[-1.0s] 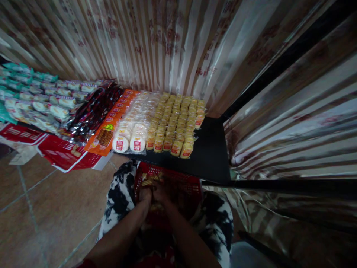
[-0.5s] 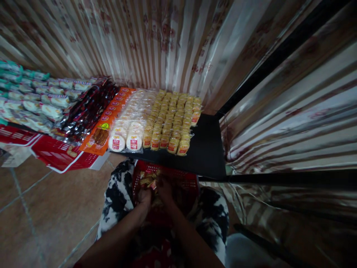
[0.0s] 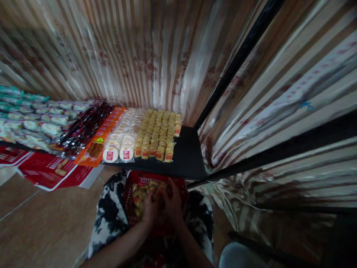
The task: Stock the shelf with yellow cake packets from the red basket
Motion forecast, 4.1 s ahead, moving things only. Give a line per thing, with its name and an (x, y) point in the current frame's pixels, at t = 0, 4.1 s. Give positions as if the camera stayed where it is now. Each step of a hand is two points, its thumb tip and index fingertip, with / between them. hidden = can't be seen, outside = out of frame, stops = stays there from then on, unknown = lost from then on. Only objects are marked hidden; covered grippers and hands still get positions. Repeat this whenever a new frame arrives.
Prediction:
yellow cake packet: (158, 192) (177, 132)
left hand: (159, 194)/(158, 191) (179, 180)/(181, 173)
right hand: (165, 190)/(168, 179) (180, 176)/(177, 170)

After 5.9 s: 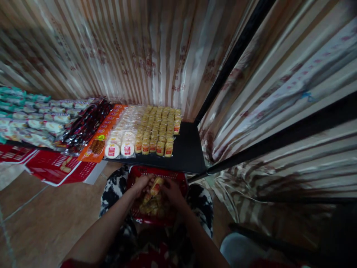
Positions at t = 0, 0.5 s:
yellow cake packet: (157, 185) (167, 178)
left hand: (154, 174)/(155, 183) (163, 177)/(163, 172)
right hand: (160, 186)/(159, 180) (171, 181)/(167, 181)

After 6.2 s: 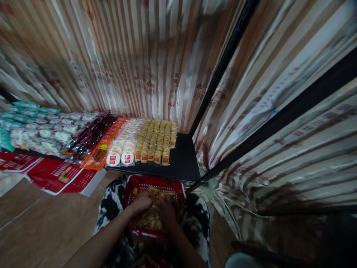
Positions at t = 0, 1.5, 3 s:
right hand: (155, 207)/(155, 198) (176, 151)/(175, 148) (178, 153)/(177, 148)

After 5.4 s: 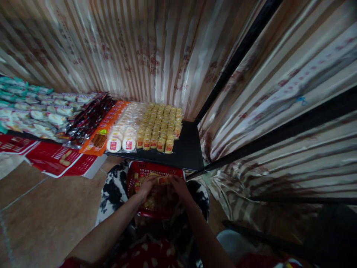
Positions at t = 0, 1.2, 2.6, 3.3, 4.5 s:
yellow cake packet: (163, 180) (181, 144) (178, 135) stops
left hand: (158, 180)/(159, 178) (182, 156)/(181, 150) (180, 146)/(179, 141) (180, 142)/(180, 141) (180, 145)/(179, 142)

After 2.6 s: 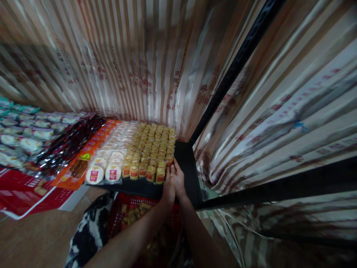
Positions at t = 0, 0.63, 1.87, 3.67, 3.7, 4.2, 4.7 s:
yellow cake packet: hidden hidden hidden (148, 220) (151, 217) (177, 185) (185, 140)
left hand: (171, 175)/(171, 167) (171, 170)/(172, 166) (172, 173)/(171, 168) (148, 213)/(149, 214) (149, 213)/(150, 213) (178, 180)/(181, 175) (183, 141)/(187, 134)
right hand: (172, 165)/(173, 158) (181, 150)/(174, 145) (188, 144)/(180, 140) unknown

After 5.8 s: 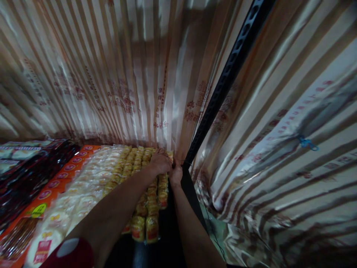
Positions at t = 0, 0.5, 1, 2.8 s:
left hand: (170, 164)/(168, 166) (170, 163)/(170, 163) (182, 223)/(187, 219) outside
right hand: (170, 163)/(173, 158) (175, 171)/(173, 166) (175, 207)/(174, 200) outside

